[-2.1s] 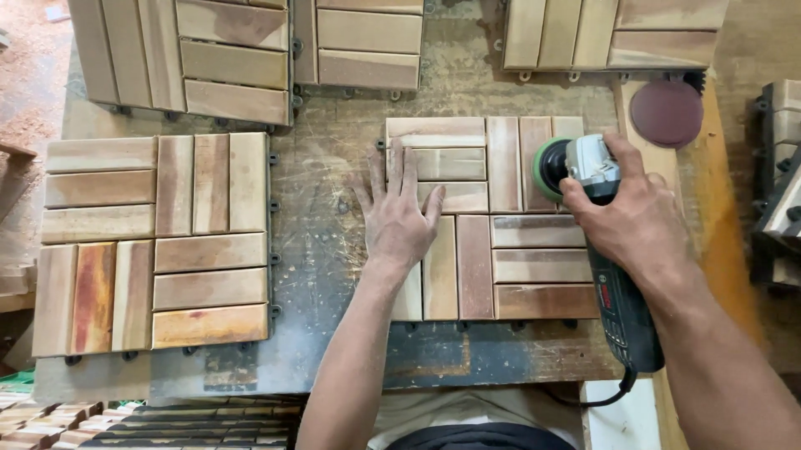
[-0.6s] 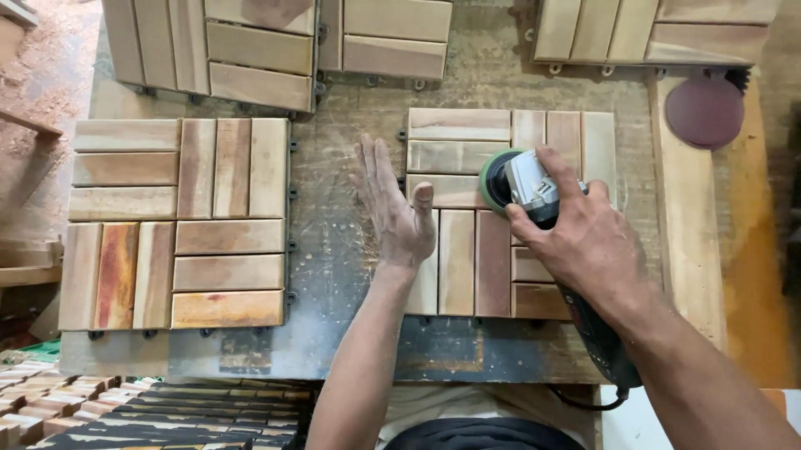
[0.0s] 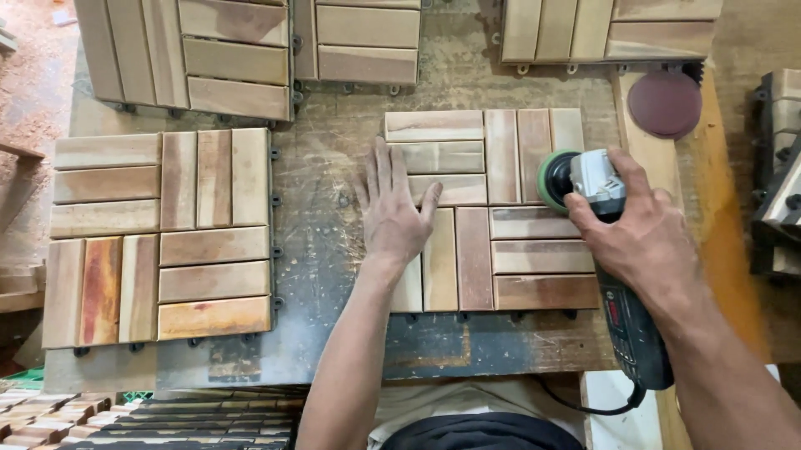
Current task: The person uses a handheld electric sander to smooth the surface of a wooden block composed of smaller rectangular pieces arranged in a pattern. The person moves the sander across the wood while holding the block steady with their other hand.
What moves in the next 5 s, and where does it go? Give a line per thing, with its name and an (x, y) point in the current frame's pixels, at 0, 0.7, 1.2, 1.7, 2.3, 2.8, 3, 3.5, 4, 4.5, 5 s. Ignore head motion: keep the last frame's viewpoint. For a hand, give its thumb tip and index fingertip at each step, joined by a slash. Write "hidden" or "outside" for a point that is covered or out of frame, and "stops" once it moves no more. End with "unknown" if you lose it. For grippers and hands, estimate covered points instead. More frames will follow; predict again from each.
handheld electric sander with green pad: (613, 256) (565, 282) (479, 284) (523, 297) (643, 303) (672, 293) (635, 292) (541, 300) (566, 333) (655, 335) (663, 355)
wooden slat deck tile: (488, 206) (483, 209) (480, 210) (485, 212) (496, 206) (536, 195) stops
left hand: (438, 186)/(392, 143) (429, 209)/(409, 171) (351, 222)/(350, 186) (402, 222)/(376, 190) (454, 228)/(398, 178) (492, 226)/(440, 173) (488, 220)/(438, 172) (429, 199)/(427, 172) (429, 205)/(429, 172) (452, 222)/(438, 176) (453, 221)/(437, 175)
right hand: (573, 193)/(614, 148) (519, 219)/(554, 170) (419, 245)/(439, 178) (463, 249)/(488, 189) (611, 237)/(651, 195) (649, 221)/(697, 190) (600, 225)/(643, 182) (486, 255)/(515, 190) (510, 297)/(534, 225) (620, 266)/(661, 224) (630, 293)/(679, 250)

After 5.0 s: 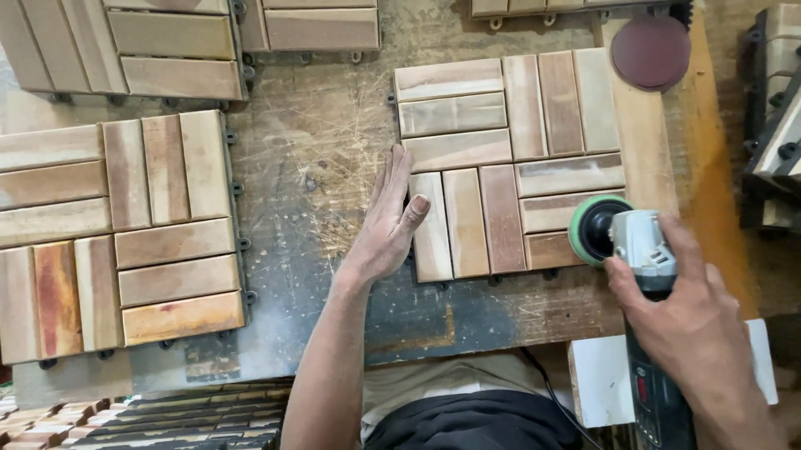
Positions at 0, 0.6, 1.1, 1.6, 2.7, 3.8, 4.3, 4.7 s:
handheld electric sander with green pad: (651, 325) (538, 348) (532, 349) (672, 321) (610, 281) (559, 237) (558, 226) (568, 302)
left hand: (422, 200)/(408, 149) (372, 185)/(395, 147) (363, 183)/(395, 146) (395, 191)/(397, 143) (411, 196)/(403, 149) (431, 213)/(406, 148) (425, 210)/(401, 149) (423, 211)/(401, 148)
right hand: (616, 263)/(667, 212) (482, 332)/(503, 253) (476, 334)/(495, 254) (639, 249)/(696, 205) (566, 218)/(618, 163) (499, 190)/(533, 124) (499, 180)/(531, 115) (516, 279)/(539, 191)

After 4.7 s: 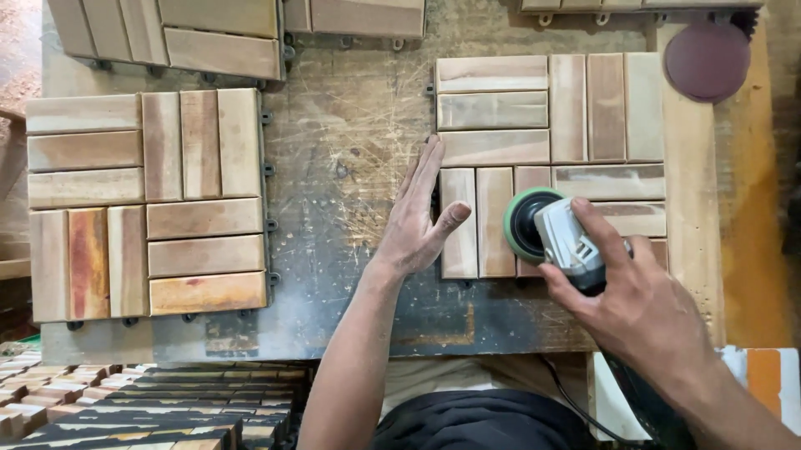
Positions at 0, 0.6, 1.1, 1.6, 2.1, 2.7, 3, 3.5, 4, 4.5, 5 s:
handheld electric sander with green pad: (601, 312) (567, 296) (565, 226) (587, 322) (539, 285) (528, 231) (534, 317) (530, 314) (524, 233) (534, 264) (597, 268)
left hand: (464, 207)/(440, 141) (453, 205)/(437, 141) (447, 209)/(432, 141) (437, 206)/(431, 142) (396, 198)/(407, 134) (376, 189)/(390, 133) (364, 189)/(389, 133) (362, 188)/(388, 132) (369, 183)/(389, 130) (375, 187)/(394, 132) (478, 193)/(452, 142)
right hand: (548, 284)/(580, 197) (508, 276)/(531, 189) (506, 186)/(539, 106) (534, 302)/(564, 209) (482, 269)/(497, 182) (470, 201)/(490, 120) (483, 308)/(499, 212) (478, 304)/(489, 213) (466, 208)/(485, 121) (478, 242)/(494, 156) (540, 242)/(570, 157)

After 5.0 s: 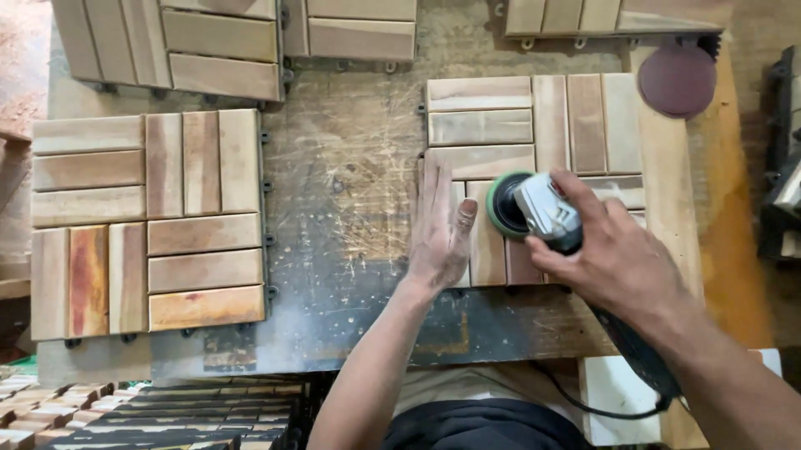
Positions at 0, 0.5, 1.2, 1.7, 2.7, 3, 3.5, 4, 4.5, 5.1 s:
handheld electric sander with green pad: (584, 275) (592, 197) (687, 337) (653, 350) (647, 364) (693, 347) (692, 312) (620, 320) (657, 311) (615, 331)
left hand: (469, 204)/(444, 158) (479, 205)/(442, 156) (521, 232)/(488, 161) stops
right hand: (530, 251)/(555, 171) (542, 152)/(576, 91) (646, 281)/(702, 227) (609, 292)/(674, 238) (598, 312)/(653, 250) (654, 285)/(726, 238) (661, 246)/(726, 206) (572, 269)/(624, 202) (614, 253)/(671, 198) (564, 290)/(616, 222)

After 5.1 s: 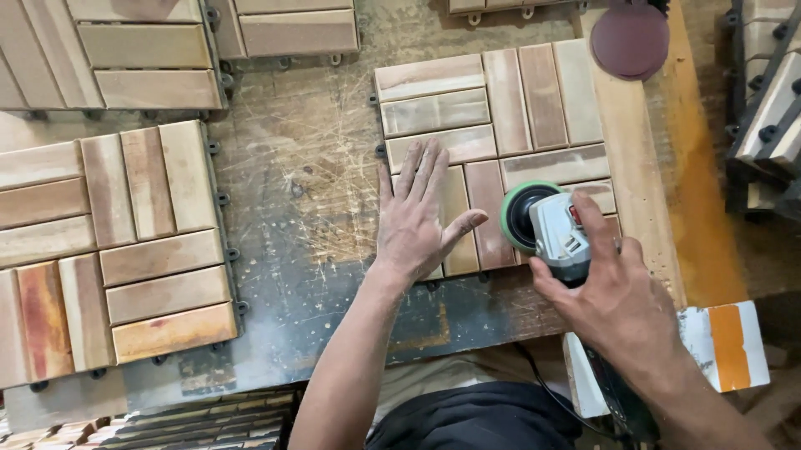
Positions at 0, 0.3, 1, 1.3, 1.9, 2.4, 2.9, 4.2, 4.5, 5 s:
handheld electric sander with green pad: (586, 306) (620, 296) (656, 242) (647, 221) (591, 228) (604, 225) (650, 212) (633, 194) (579, 186) (642, 150)
left hand: (484, 216)/(444, 148) (484, 216)/(443, 148) (483, 215)/(442, 148) (483, 215)/(442, 147) (483, 215)/(443, 147) (482, 215)/(443, 147) (483, 214)/(443, 148) (486, 191)/(446, 130) (476, 171)/(440, 116) (481, 171)/(439, 118)
right hand: (532, 270)/(577, 195) (572, 250)/(624, 182) (620, 175)/(684, 129) (609, 154)/(670, 111) (541, 173)/(586, 115) (553, 169)/(603, 108) (615, 146)/(677, 102) (596, 117)/(650, 79) (527, 122)/(575, 66) (607, 76)/(665, 26)

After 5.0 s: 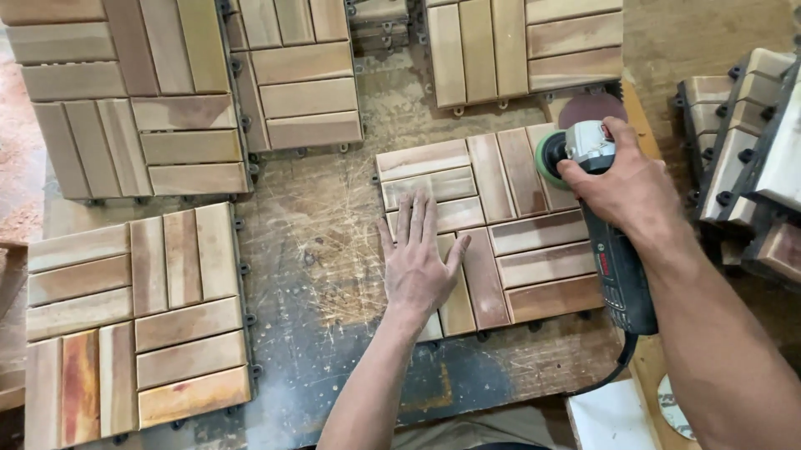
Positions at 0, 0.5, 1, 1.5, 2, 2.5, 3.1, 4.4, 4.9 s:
handheld electric sander with green pad: (606, 219) (523, 203) (505, 206) (600, 195) (573, 190) (489, 200) (447, 217) (604, 238) (542, 265)
left hand: (469, 238)/(430, 194) (465, 234)/(418, 199) (457, 234)/(414, 200) (447, 232)/(422, 197) (442, 231)/(416, 197) (434, 230)/(400, 195) (412, 246)/(410, 237) (427, 243)/(415, 212) (414, 242)/(402, 215)
right hand: (564, 161)/(610, 120) (473, 155)/(506, 107) (458, 161)/(486, 116) (568, 132)/(600, 94) (536, 130)/(571, 94) (440, 146)/(469, 106) (388, 174)/(414, 133) (563, 180)/(602, 141) (495, 211)/(531, 168)

